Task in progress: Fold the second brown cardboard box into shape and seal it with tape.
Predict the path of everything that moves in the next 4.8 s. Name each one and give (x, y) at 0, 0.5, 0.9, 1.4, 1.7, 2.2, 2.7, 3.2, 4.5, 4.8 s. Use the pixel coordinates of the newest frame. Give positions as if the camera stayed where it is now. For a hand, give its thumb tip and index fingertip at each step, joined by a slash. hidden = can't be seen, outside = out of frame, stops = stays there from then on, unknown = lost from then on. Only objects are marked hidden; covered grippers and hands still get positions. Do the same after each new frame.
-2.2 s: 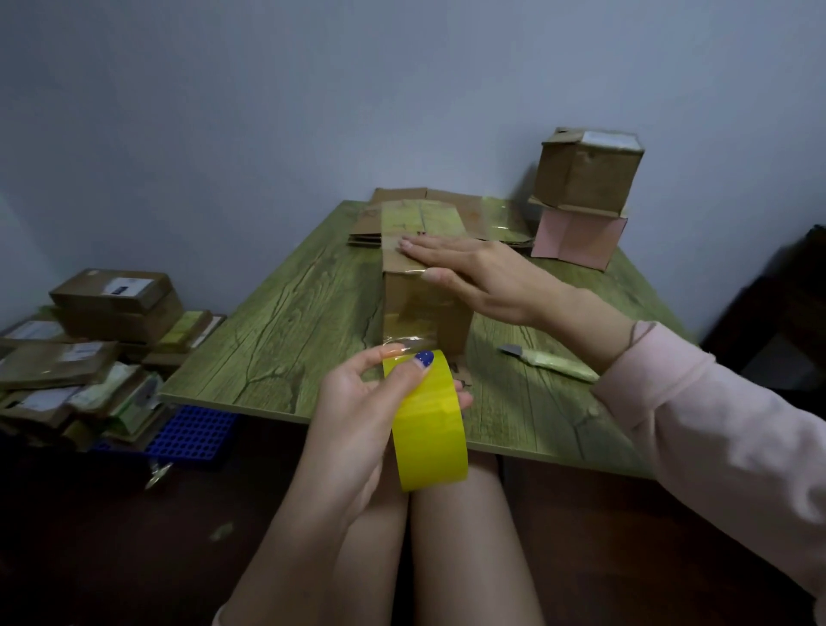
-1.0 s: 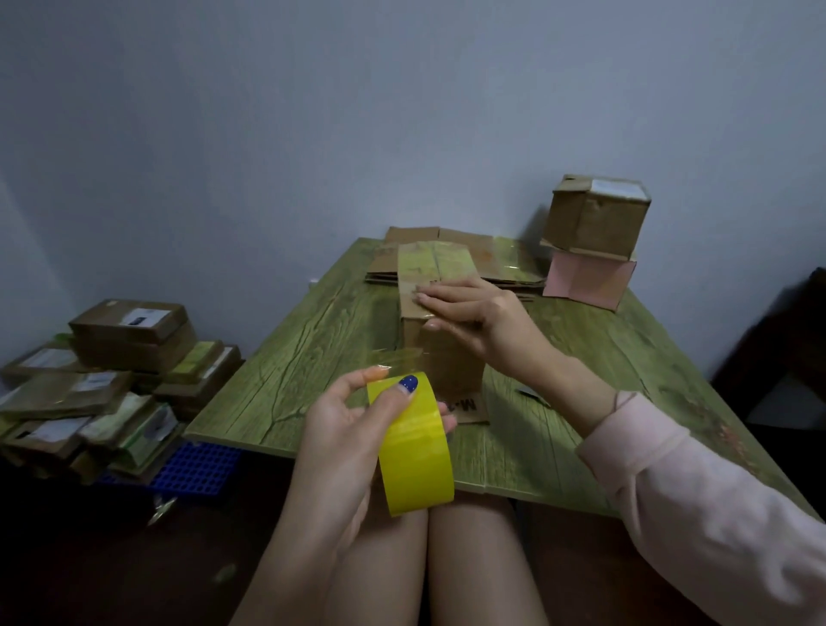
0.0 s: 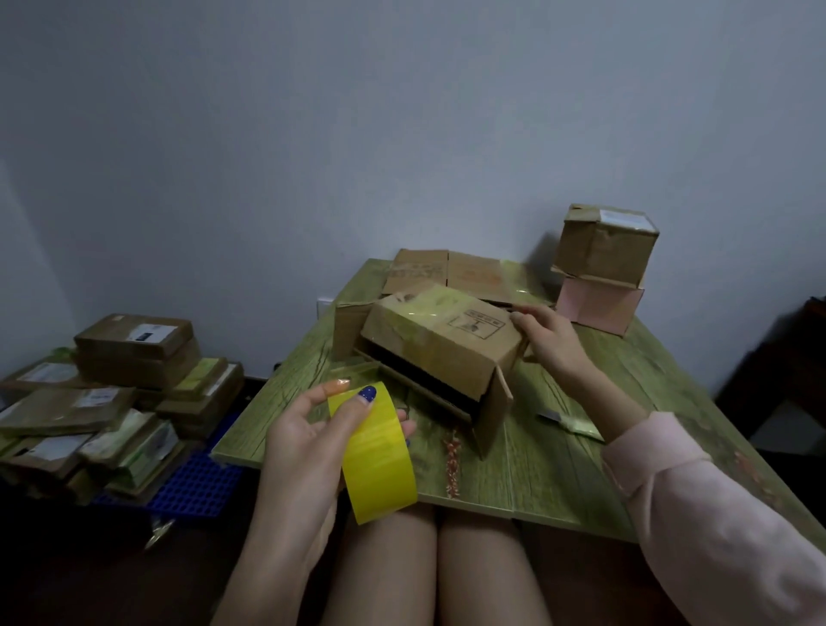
yellow tape roll: (374, 452) (395, 438) (440, 368) (476, 318) (468, 322) (464, 323) (467, 340) (475, 348) (458, 385) (458, 386)
brown cardboard box marked M-10: (432, 348) (430, 346) (478, 257) (632, 198) (633, 195) (618, 157) (624, 342) (642, 353) (653, 350) (653, 350)
left hand: (373, 394)/(362, 370) (387, 383)/(378, 364) (424, 323)/(413, 311) (467, 303)/(454, 287) (460, 308)/(449, 293) (458, 310)/(446, 296) (460, 317)/(444, 303) (466, 323)/(455, 306) (462, 383)/(439, 329) (461, 372)/(405, 308)
right hand: (513, 307)/(502, 311) (491, 317)/(515, 332) (550, 228)/(549, 250) (694, 157)/(698, 193) (675, 151)/(688, 192) (678, 131)/(680, 172) (699, 288)/(677, 304) (715, 341)/(729, 361) (446, 324)/(449, 326) (451, 325)/(451, 327)

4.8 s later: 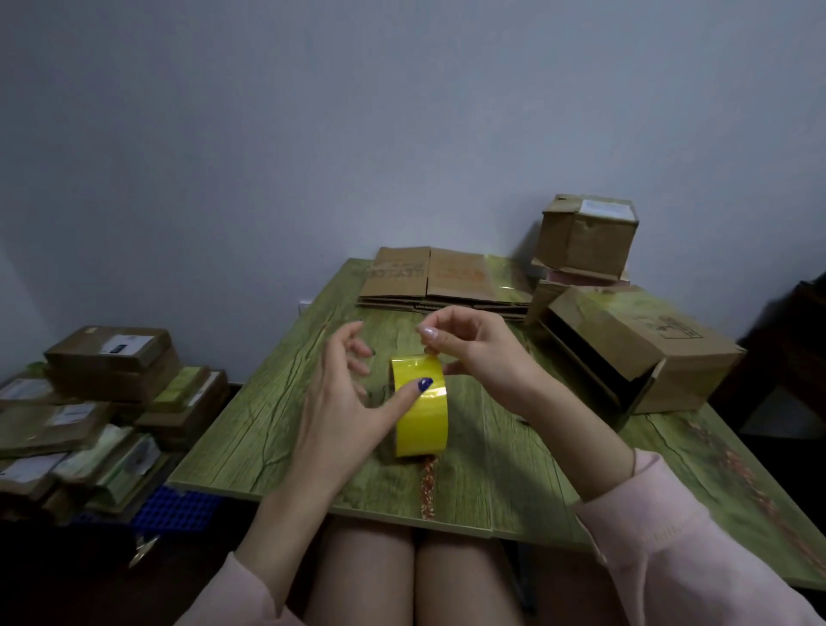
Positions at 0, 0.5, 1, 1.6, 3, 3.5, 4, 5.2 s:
yellow tape roll: (419, 405) (420, 407) (415, 404) (397, 396) (281, 361) stops
brown cardboard box marked M-10: (638, 350) (638, 350) (638, 350) (638, 350) (638, 350) (638, 350) (624, 349) (612, 175)
left hand: (428, 385)/(369, 317) (400, 338)/(379, 309) (397, 341)/(404, 329) (389, 335)/(387, 331) (304, 398)/(301, 371) (532, 365)/(517, 334) (618, 328)/(578, 334) (575, 189)/(580, 176)
right hand: (420, 332)/(419, 334) (415, 334)/(411, 306) (421, 326)/(431, 321) (459, 318)/(463, 313) (453, 362)/(443, 343) (727, 310)/(756, 294) (702, 345)/(701, 345) (651, 148)/(669, 148)

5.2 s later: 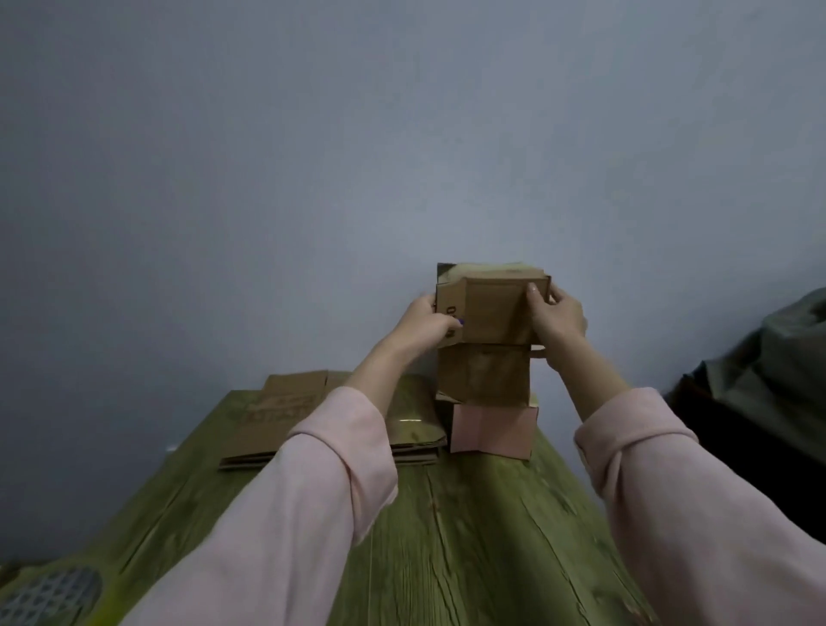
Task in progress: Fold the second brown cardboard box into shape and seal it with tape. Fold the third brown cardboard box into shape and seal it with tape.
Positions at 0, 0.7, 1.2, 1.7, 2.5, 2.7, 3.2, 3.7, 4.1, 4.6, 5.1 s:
brown cardboard box with orange print: (316, 408) (316, 408) (316, 408) (316, 408) (332, 420) (318, 408) (314, 471) outside outside outside outside
pale green utility knife: outside outside (502, 561) (545, 547) stops
left hand: (456, 325)/(461, 308) (392, 432)/(379, 399) (336, 513)/(328, 478) (298, 445)/(270, 424) (294, 452)/(228, 436) (273, 442)/(198, 425) (237, 537)/(109, 502) outside outside outside outside
right hand: (524, 280)/(542, 276) (450, 490)/(454, 456) (505, 600)/(515, 557) (456, 419)/(467, 438) (434, 426)/(451, 432) (419, 424)/(430, 428) (499, 508)/(504, 503) outside outside outside outside

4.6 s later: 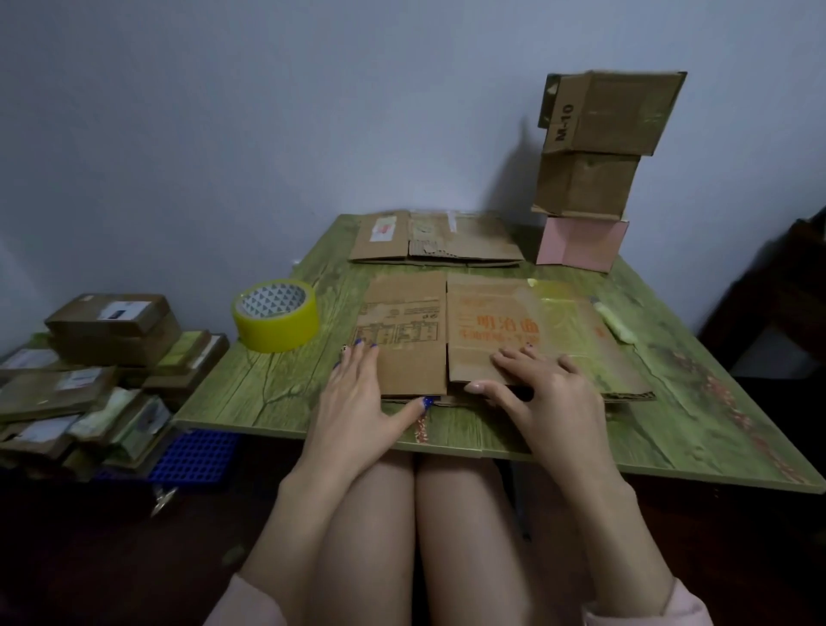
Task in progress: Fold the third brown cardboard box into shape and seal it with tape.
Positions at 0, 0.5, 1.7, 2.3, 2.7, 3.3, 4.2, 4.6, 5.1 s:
brown cardboard box with orange print: (484, 336) (482, 301) (436, 319) (464, 310) (487, 308) (479, 309) (493, 307) (486, 305) (461, 303)
left hand: (427, 389)/(373, 326) (375, 344)/(361, 306) (369, 276)/(375, 283) (409, 248)/(410, 268) (428, 240)/(433, 255) (403, 274)/(418, 278) (382, 297)/(402, 284) (367, 286)/(383, 282) (356, 301)/(359, 286)
right hand: (469, 380)/(494, 353) (419, 318)/(448, 305) (401, 292)/(393, 267) (547, 253)/(549, 280) (574, 252)/(550, 275) (563, 281)/(548, 281) (592, 333)/(575, 321) (590, 316)/(606, 255) (533, 339)/(538, 268)

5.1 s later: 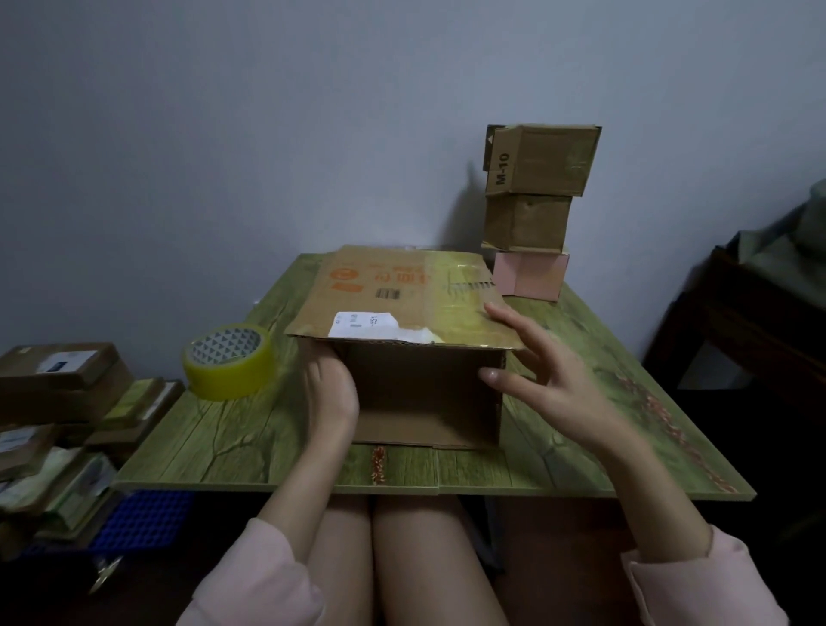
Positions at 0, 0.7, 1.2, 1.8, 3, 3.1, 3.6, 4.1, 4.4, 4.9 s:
brown cardboard box with orange print: (410, 342) (424, 347) (419, 347) (419, 342) (418, 338) (418, 339) (417, 331) stops
left hand: (310, 344)/(314, 328) (351, 338)/(338, 313) (329, 356)/(326, 320) (365, 347)/(350, 296) (360, 343)/(341, 306) (359, 343)/(341, 306) (362, 345)/(342, 304) (364, 359)/(331, 293) (362, 354)/(338, 315) (347, 360)/(321, 312)
right hand: (478, 373)/(478, 306) (495, 343)/(496, 303) (510, 364)/(504, 294) (486, 363)/(491, 303) (467, 449)/(473, 357) (466, 440)/(473, 359) (468, 374)/(485, 365) (462, 372)/(519, 301) (463, 367)/(493, 317) (478, 362)/(492, 323)

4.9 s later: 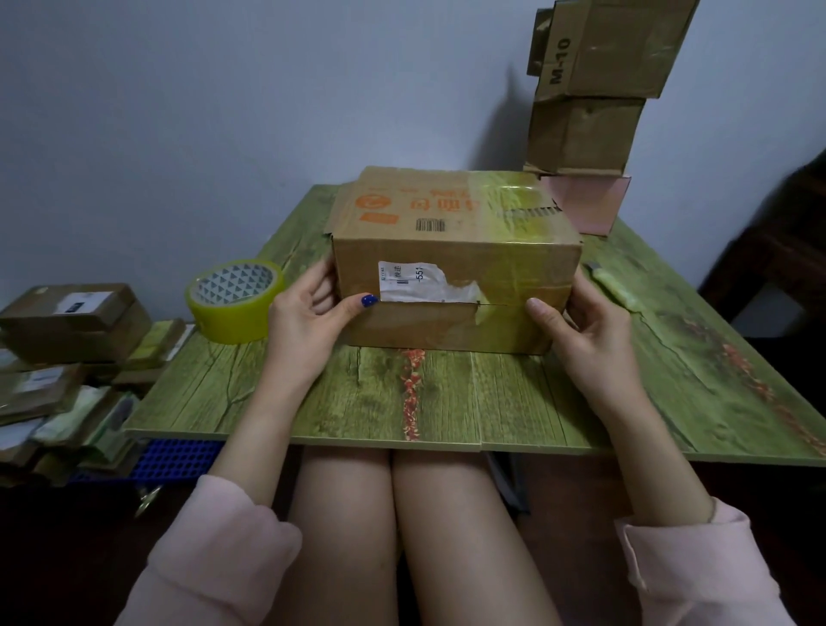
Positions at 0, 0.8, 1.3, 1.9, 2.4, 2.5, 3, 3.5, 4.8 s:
yellow tape roll: (236, 299) (236, 299) (237, 298) (329, 245) (554, 388) (639, 443) (725, 623) (727, 624) (769, 619)
brown cardboard box with orange print: (454, 258) (444, 246) (439, 239) stops
left hand: (372, 299)/(339, 243) (361, 287)/(339, 233) (268, 319)/(250, 295) (375, 312)/(353, 286) (601, 396)/(547, 346) (689, 472)/(619, 395) (717, 552)/(719, 556) (737, 569)/(737, 564) outside/(726, 547)
right hand: (527, 302)/(544, 257) (534, 282)/(537, 237) (522, 265)/(552, 217) (391, 246)/(389, 160) (538, 254)/(543, 258) (597, 291)/(599, 290) (692, 406)/(687, 404) (637, 405)/(641, 400) (731, 488)/(705, 476)

